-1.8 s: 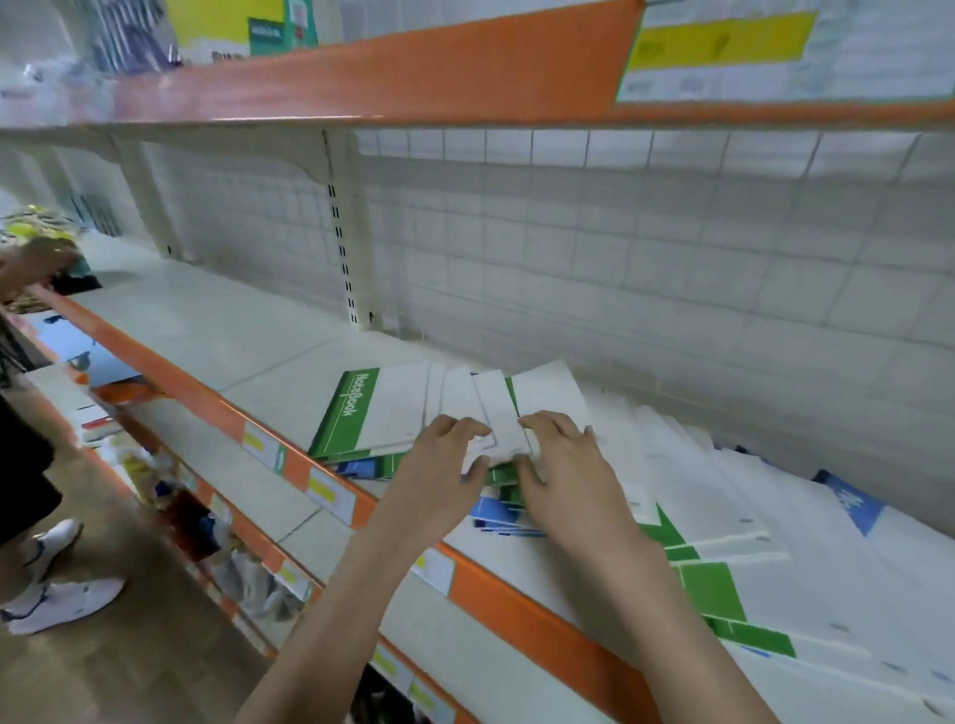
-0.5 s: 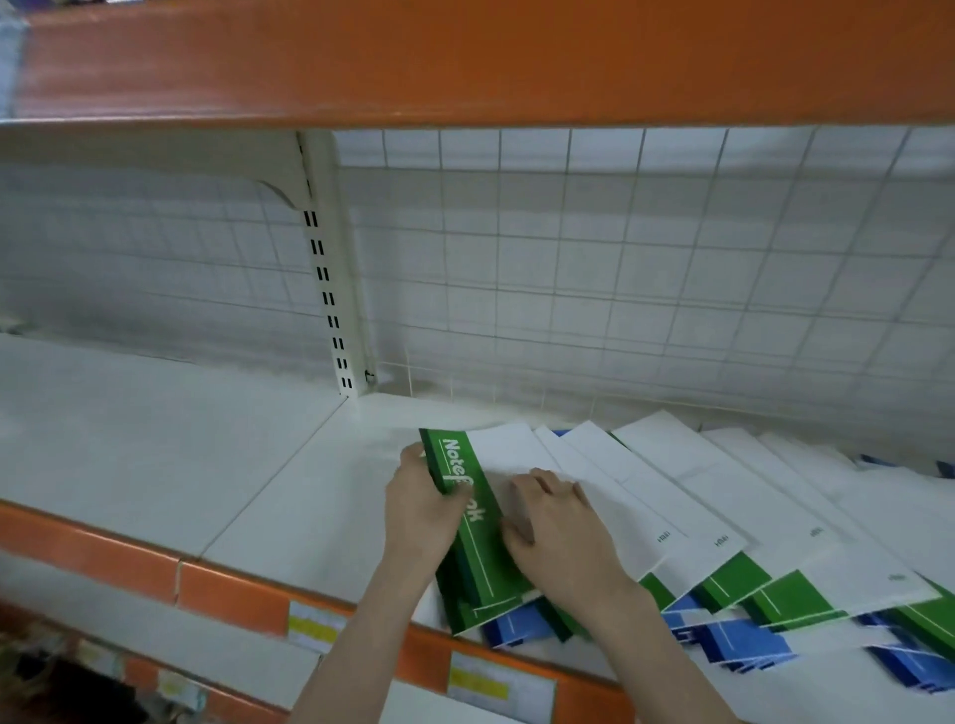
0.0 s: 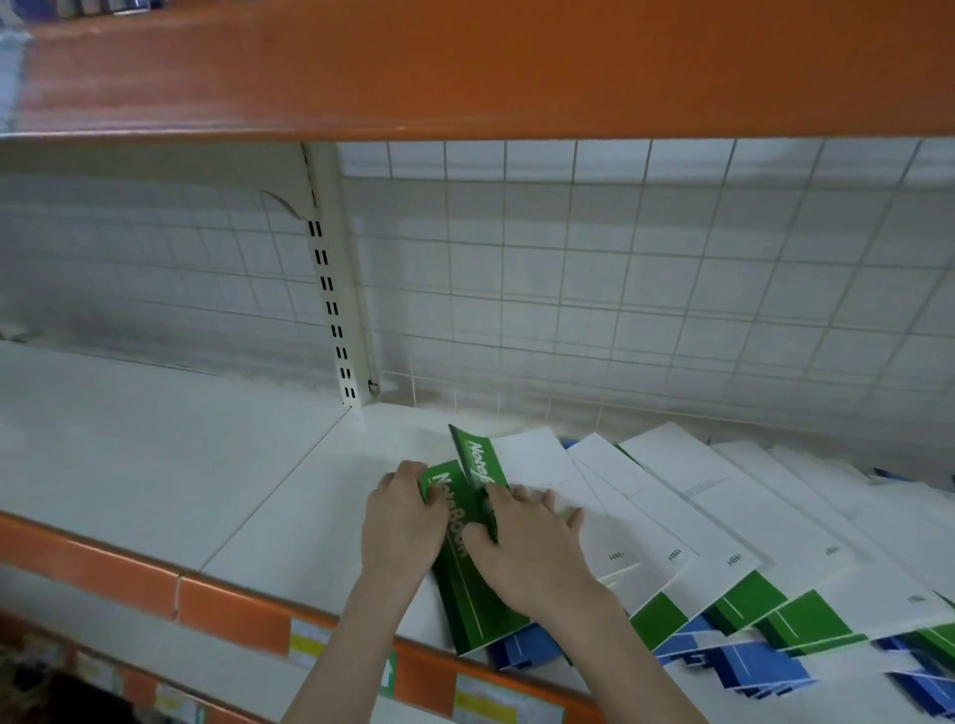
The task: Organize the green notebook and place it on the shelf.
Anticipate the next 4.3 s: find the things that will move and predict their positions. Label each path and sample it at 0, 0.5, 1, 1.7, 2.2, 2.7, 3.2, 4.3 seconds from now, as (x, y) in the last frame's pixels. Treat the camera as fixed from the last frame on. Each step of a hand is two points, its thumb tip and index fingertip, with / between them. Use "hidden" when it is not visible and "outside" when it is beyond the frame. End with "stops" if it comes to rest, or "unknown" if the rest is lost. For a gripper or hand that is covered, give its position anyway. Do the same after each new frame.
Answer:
bunch of green and white notebooks: (530, 511) (523, 514) (568, 508) (586, 523) (583, 505) (713, 470) (685, 446) outside
left hand: (425, 480)/(427, 463) (464, 464)/(474, 471) (518, 498)/(532, 473) (512, 469)/(508, 466) (533, 467)/(515, 424) (666, 420)/(614, 390) (668, 485)/(627, 443) outside
right hand: (470, 521)/(486, 491) (478, 508)/(481, 494) (515, 572)/(530, 469) (534, 538)/(548, 470) (591, 481)/(638, 434) (718, 438)/(718, 443) (729, 466)/(710, 468) outside

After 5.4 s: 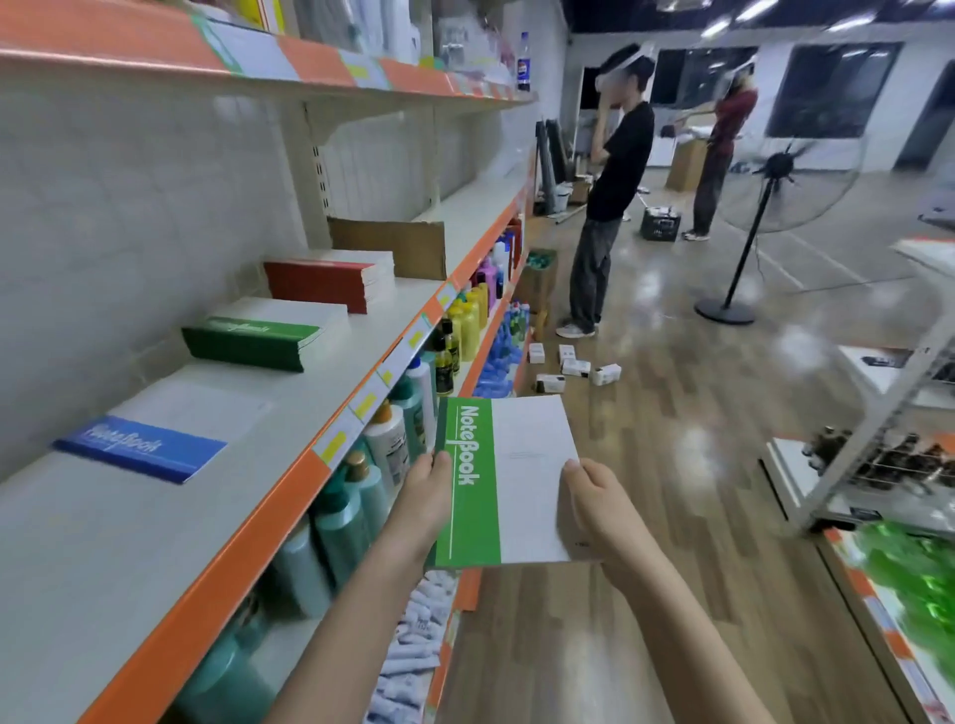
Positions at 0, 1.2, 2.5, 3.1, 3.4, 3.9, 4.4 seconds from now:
bunch of green and white notebooks: (509, 481) (350, 299) (287, 302) (284, 306) (287, 301) (287, 301) hidden
left hand: (439, 447)/(464, 461) (294, 297)/(293, 306) (231, 325)/(240, 339) (225, 328)/(244, 346) (215, 328)/(223, 329) (127, 435)/(111, 444) outside
right hand: (570, 459)/(550, 480) (379, 278)/(372, 295) (291, 292)/(313, 294) (290, 293)/(297, 308) (279, 279)/(273, 279) (190, 352)/(174, 357) outside

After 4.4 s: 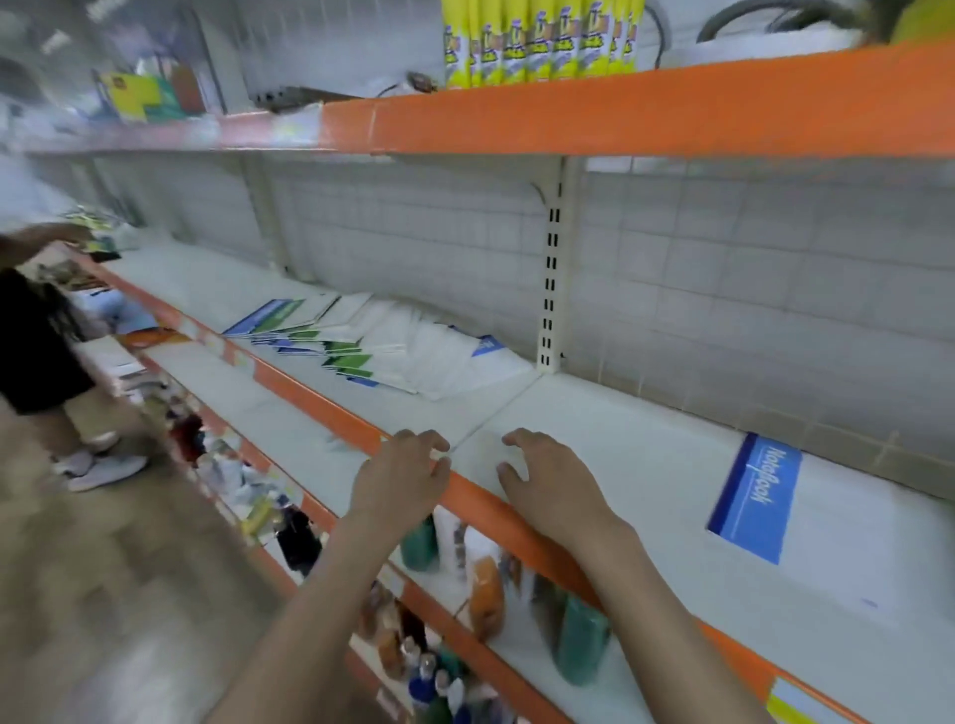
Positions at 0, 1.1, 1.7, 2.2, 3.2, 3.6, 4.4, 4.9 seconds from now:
bunch of green and white notebooks: (298, 312) (298, 312) (298, 312) (294, 317) (327, 305) (344, 319) (350, 321) (357, 309)
left hand: (442, 450)/(446, 438) (196, 385)/(198, 373) (238, 341)/(247, 333) (271, 306)/(265, 313) (292, 287)/(295, 280) (307, 295)/(311, 296) (313, 297)/(320, 295) (322, 284)/(325, 277)
right hand: (499, 455)/(502, 429) (219, 373)/(225, 357) (253, 328)/(256, 320) (271, 291)/(281, 284) (288, 313)/(296, 278) (312, 306)/(316, 275) (300, 316)/(315, 294) (327, 318)/(326, 277)

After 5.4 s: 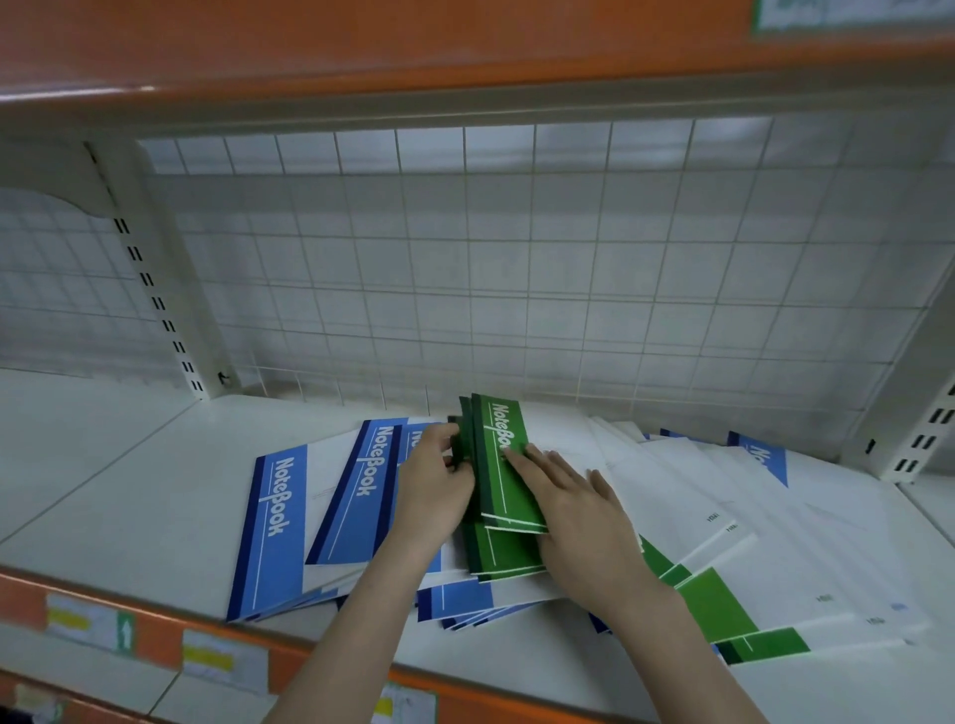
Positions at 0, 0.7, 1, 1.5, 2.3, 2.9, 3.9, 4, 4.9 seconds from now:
bunch of green and white notebooks: (545, 475) (525, 470) (532, 464) (531, 472) (555, 395) (562, 401) (634, 438) (690, 461) outside
left hand: (467, 456)/(468, 423) (482, 464)/(473, 425) (469, 446)/(473, 418) (488, 467)/(477, 431) (518, 399)/(506, 357) (541, 435)/(531, 414) (598, 411)/(597, 420) (624, 408)/(631, 429) outside
right hand: (549, 517)/(507, 434) (520, 473)/(539, 426) (577, 441)/(577, 411) (579, 454)/(581, 432) (612, 406)/(604, 386) (609, 414)/(585, 416) (688, 439)/(698, 490) (756, 467)/(750, 512) unknown

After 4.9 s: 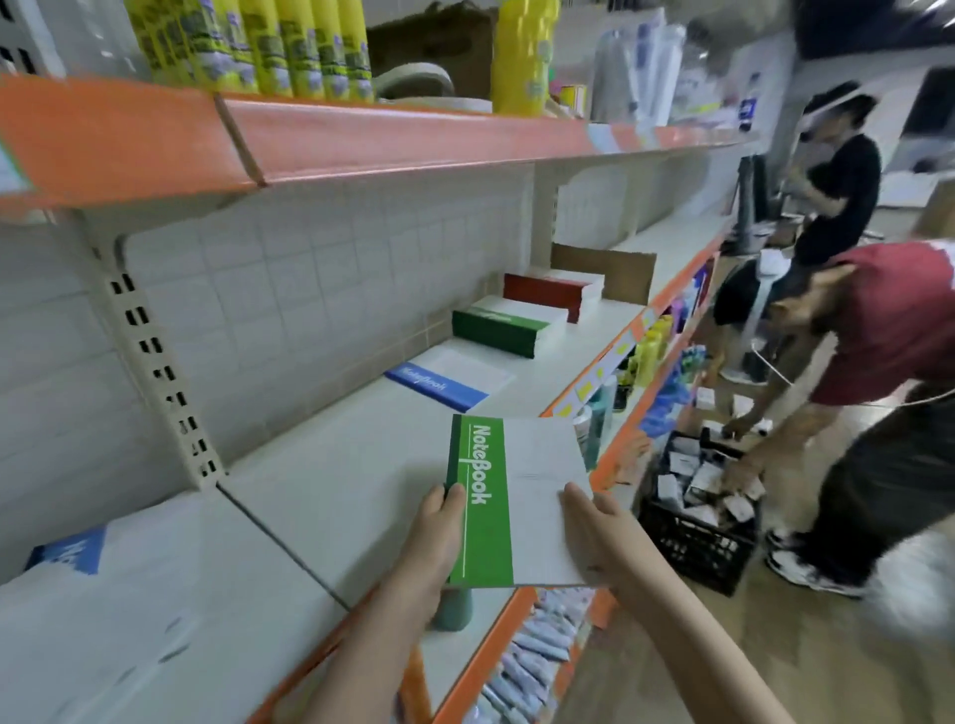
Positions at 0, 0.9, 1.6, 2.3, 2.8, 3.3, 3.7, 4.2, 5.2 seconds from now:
bunch of green and white notebooks: (518, 500) (649, 405) (567, 338) (504, 326) (488, 335) (484, 340) stops
left hand: (458, 486)/(480, 492) (615, 381)/(633, 383) (548, 316)/(551, 322) (510, 305)/(524, 316) (496, 311)/(509, 320) (491, 316)/(500, 333) (489, 322)/(507, 327) (489, 316)/(477, 323) (438, 480)/(397, 486)
right hand: (568, 482)/(565, 512) (693, 382)/(690, 400) (608, 299)/(606, 312) (541, 291)/(544, 299) (523, 297)/(524, 303) (521, 299)/(519, 310) (518, 299)/(511, 308) (519, 296)/(509, 282) (459, 445)/(409, 430)

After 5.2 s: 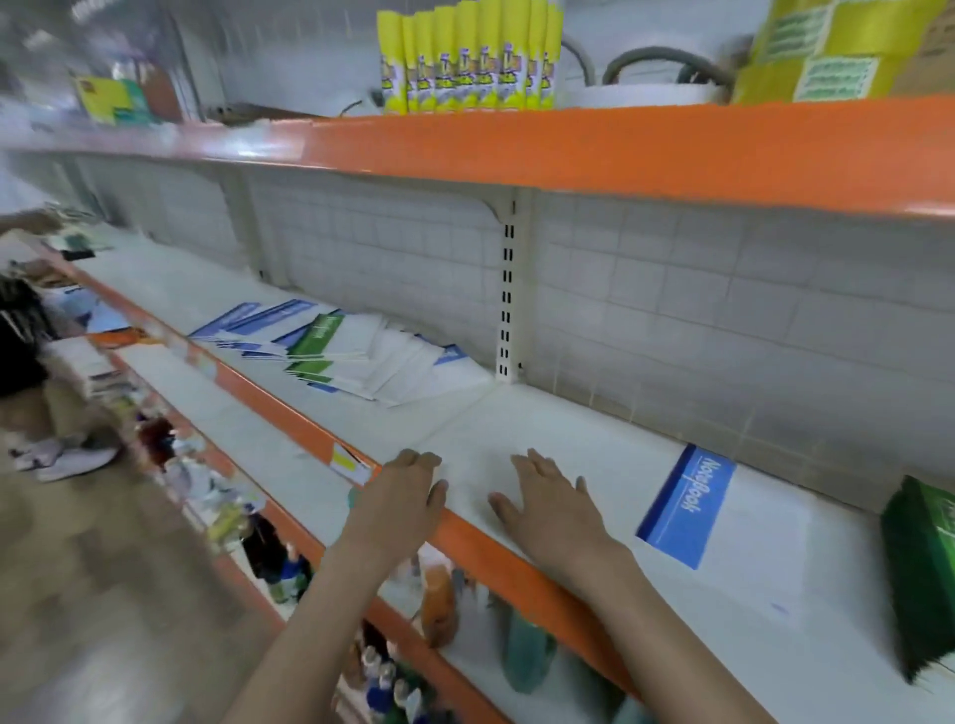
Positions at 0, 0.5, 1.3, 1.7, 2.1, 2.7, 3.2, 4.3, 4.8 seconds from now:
left hand: (442, 472)/(441, 447) (259, 469)/(257, 444) (196, 357)/(198, 342) (255, 337)/(261, 325) (308, 324)/(311, 325) (321, 320)/(325, 300) (316, 324)/(321, 324) (325, 328)/(324, 314) (329, 322)/(333, 305)
right hand: (492, 487)/(514, 445) (319, 461)/(333, 427) (210, 350)/(224, 340) (272, 334)/(283, 326) (321, 325)/(337, 320) (289, 321)/(320, 335) (314, 321)/(327, 331) (314, 306)/(314, 320) (325, 306)/(347, 311)

